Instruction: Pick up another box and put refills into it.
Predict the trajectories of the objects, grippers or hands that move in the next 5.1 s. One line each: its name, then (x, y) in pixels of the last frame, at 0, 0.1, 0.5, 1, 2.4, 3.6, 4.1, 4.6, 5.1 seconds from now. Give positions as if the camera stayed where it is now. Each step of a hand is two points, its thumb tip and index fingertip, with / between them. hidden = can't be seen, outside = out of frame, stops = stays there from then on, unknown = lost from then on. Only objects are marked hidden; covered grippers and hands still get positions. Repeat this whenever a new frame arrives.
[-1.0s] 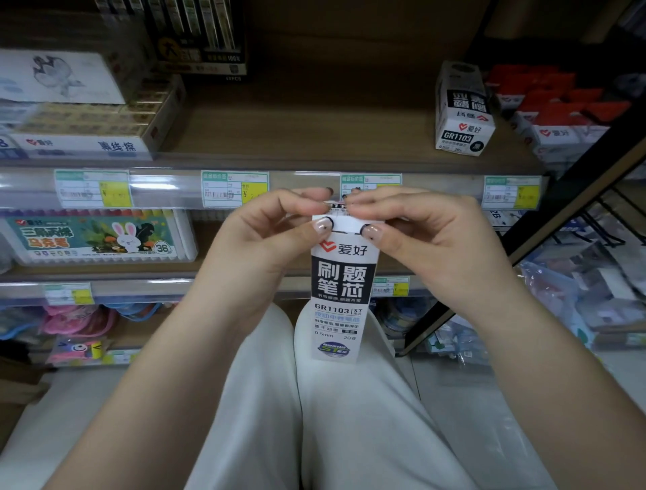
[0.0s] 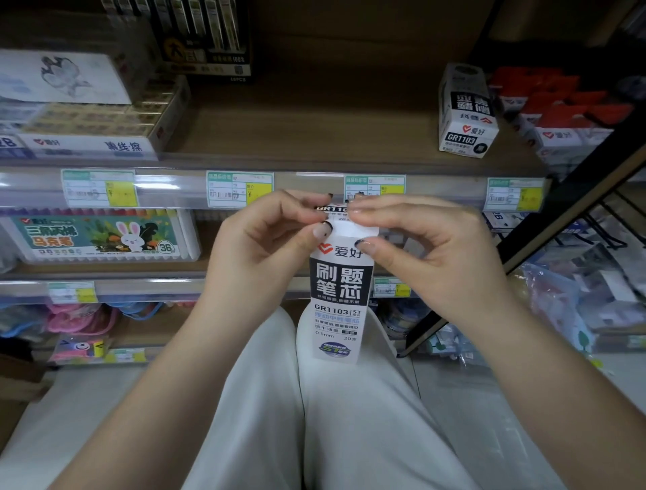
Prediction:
white and black pen refill box: (340, 286) (339, 286) (346, 283) (345, 281) (335, 280) (334, 275) (334, 281) (344, 285) (347, 270)
left hand: (329, 228)/(328, 225) (324, 231)/(321, 226) (347, 236)/(337, 221) (342, 241)/(332, 224) (343, 232)/(345, 212) (340, 226)/(339, 208) (342, 227)/(340, 219) (348, 227)/(345, 227) (352, 211)/(354, 194)
right hand: (355, 232)/(350, 200) (357, 233)/(347, 201) (367, 223)/(357, 198) (361, 225)/(356, 210) (350, 231)/(344, 214) (349, 223)/(344, 207) (353, 224)/(349, 220) (366, 229)/(361, 221) (361, 215)/(365, 195)

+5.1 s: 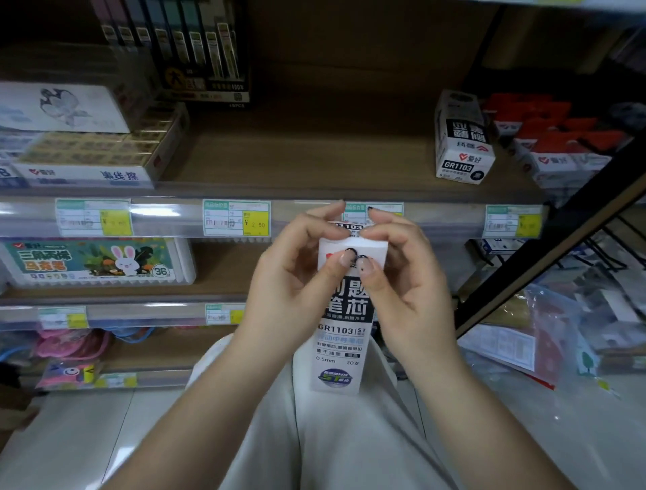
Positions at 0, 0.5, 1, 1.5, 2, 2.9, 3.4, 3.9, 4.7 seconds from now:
white and black pen refill box: (345, 308) (358, 285) (350, 300) (344, 310) (360, 286) (247, 179) (229, 149) (194, 130) (221, 120)
white and black pen refill box: (464, 136) (464, 136) (464, 136) (464, 136) (464, 136) (464, 136) (459, 128) (399, 127) (285, 124)
left hand: (350, 247)/(352, 230) (359, 227)/(367, 220) (352, 234)/(358, 223) (344, 242)/(350, 238) (357, 252)/(351, 188) (230, 229)/(160, 125) (177, 176)/(183, 182) (162, 138)/(178, 160) (209, 123)/(231, 175)
right hand: (359, 251)/(363, 231) (379, 228)/(377, 213) (360, 235)/(365, 222) (352, 244)/(357, 234) (361, 259)/(366, 188) (350, 205)/(379, 78) (427, 148)/(464, 122) (390, 151)/(404, 118) (250, 147)/(279, 114)

